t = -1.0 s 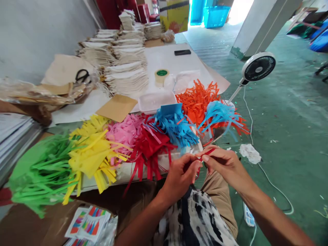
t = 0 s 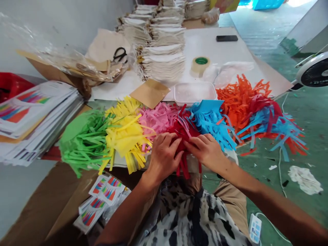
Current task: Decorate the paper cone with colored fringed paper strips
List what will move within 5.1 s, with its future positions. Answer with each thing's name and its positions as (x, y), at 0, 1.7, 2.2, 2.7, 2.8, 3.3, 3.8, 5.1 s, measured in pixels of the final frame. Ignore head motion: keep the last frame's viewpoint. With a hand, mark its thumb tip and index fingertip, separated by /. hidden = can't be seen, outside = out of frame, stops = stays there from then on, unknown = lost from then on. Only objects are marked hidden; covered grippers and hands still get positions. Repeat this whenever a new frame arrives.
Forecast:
red fringed paper tassel: (182, 139) hidden outside outside outside outside (254, 182) (236, 163)
left hand: (182, 150)/(182, 138) (173, 140)/(172, 141) (170, 138)/(176, 131) outside/(302, 242) outside outside/(256, 229) (252, 201)/(258, 170) (222, 161)/(219, 165)

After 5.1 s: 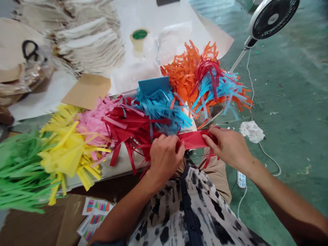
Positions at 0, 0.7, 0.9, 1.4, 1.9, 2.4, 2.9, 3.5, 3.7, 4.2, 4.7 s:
red fringed paper tassel: (193, 140) (203, 138) (201, 138) (199, 140) (198, 138) (198, 140) (195, 141) (192, 140) (191, 140) (199, 140) (200, 139)
left hand: (179, 143)/(177, 147) (199, 154)/(201, 137) (205, 161)/(203, 142) (191, 161)/(195, 147) (197, 156)/(200, 149) (194, 150)/(197, 145) (181, 140)/(176, 144) (183, 139)/(177, 143) (179, 138)/(171, 142) (198, 154)/(198, 142) (192, 141)/(195, 137)
right hand: (205, 136)/(211, 140) (203, 135)/(210, 138) (225, 128)/(225, 123) (211, 154)/(205, 144) (209, 147)/(204, 144) (206, 148)/(203, 143) (210, 141)/(213, 144) (211, 146)/(200, 136) (205, 151)/(196, 142) (212, 149)/(203, 143) (206, 144)/(200, 143)

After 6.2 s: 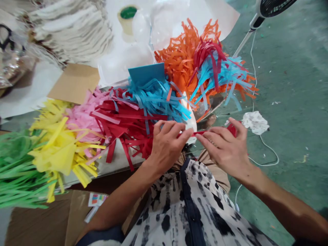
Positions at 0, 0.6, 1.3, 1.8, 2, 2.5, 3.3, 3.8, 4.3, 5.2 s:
red fringed paper tassel: (196, 134) (201, 134) (194, 134) (198, 133) (194, 134) (191, 149) (200, 178) (185, 216) (206, 201) (204, 198)
left hand: (187, 135)/(192, 132) (192, 140)/(195, 139) (183, 133)/(180, 134) (184, 133)/(192, 132) (187, 141)/(195, 136) (184, 156)/(191, 151) (198, 179)/(197, 179) (206, 199)/(197, 189) (215, 182)/(201, 177) (222, 176)/(215, 178)
right hand: (207, 138)/(199, 136) (210, 136)/(208, 136) (206, 131)/(207, 132) (209, 132)/(204, 127) (204, 139)/(193, 138) (200, 151)/(194, 150) (219, 190)/(206, 183) (213, 186)/(205, 185) (211, 167)/(207, 167) (222, 162)/(219, 165)

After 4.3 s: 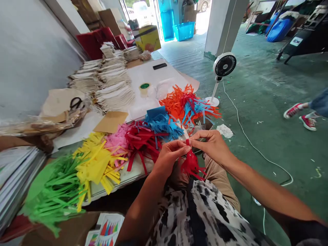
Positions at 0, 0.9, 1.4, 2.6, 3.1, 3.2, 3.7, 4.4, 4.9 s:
red fringed paper tassel: (190, 161) (189, 163) (193, 162) (169, 163) (159, 165) (158, 164) (157, 163) (171, 159) (174, 161)
small crumpled white scrap: hidden (192, 151) (222, 129) hidden hidden hidden hidden hidden hidden
left hand: (191, 148)/(187, 152) (196, 149)/(194, 152) (199, 148)/(198, 150) (167, 144)/(169, 147) (155, 145)/(158, 149) (153, 146)/(157, 150) (152, 142)/(156, 147) (170, 149)/(173, 152) (176, 153)/(175, 153)
right hand: (188, 141)/(188, 144) (194, 141)/(195, 145) (226, 130)/(225, 128) (182, 125)/(181, 124) (154, 105)/(153, 106) (148, 103)/(150, 105) (143, 104)/(149, 105) (171, 144)/(173, 147) (174, 151)/(181, 154)

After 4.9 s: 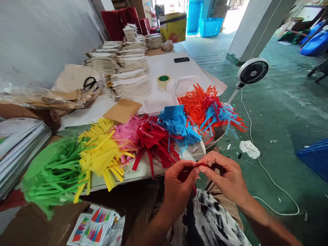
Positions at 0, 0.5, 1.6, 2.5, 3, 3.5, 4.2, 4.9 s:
red fringed paper tassel: (190, 174) (197, 175) (210, 95) (205, 110) stops
left hand: (200, 168)/(197, 167) (207, 173)/(204, 172) (190, 171)/(193, 175) (196, 177)/(201, 181) (189, 183)/(192, 185) (117, 165)/(114, 156) (105, 152)/(105, 144) (114, 142)/(110, 135)
right hand: (199, 166)/(205, 171) (208, 167)/(211, 175) (206, 108)/(198, 106) (206, 124)/(196, 122) (191, 128)/(187, 125) (141, 155)/(142, 155) (131, 130)/(133, 132) (126, 129)/(131, 130)

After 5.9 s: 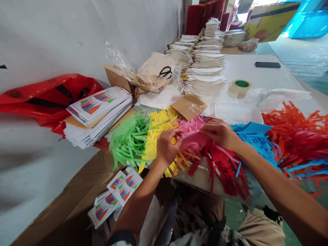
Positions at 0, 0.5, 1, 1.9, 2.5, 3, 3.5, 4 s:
pink fringed paper sheet: (191, 137) (191, 133) (197, 136) (305, 240) hidden outside (319, 218) (327, 227)
left hand: (181, 138)/(184, 133) (186, 137)/(187, 137) (183, 138)/(183, 141) (275, 176)/(265, 144) unknown
right hand: (202, 132)/(200, 134) (193, 135)/(192, 137) (207, 123)/(203, 121) unknown

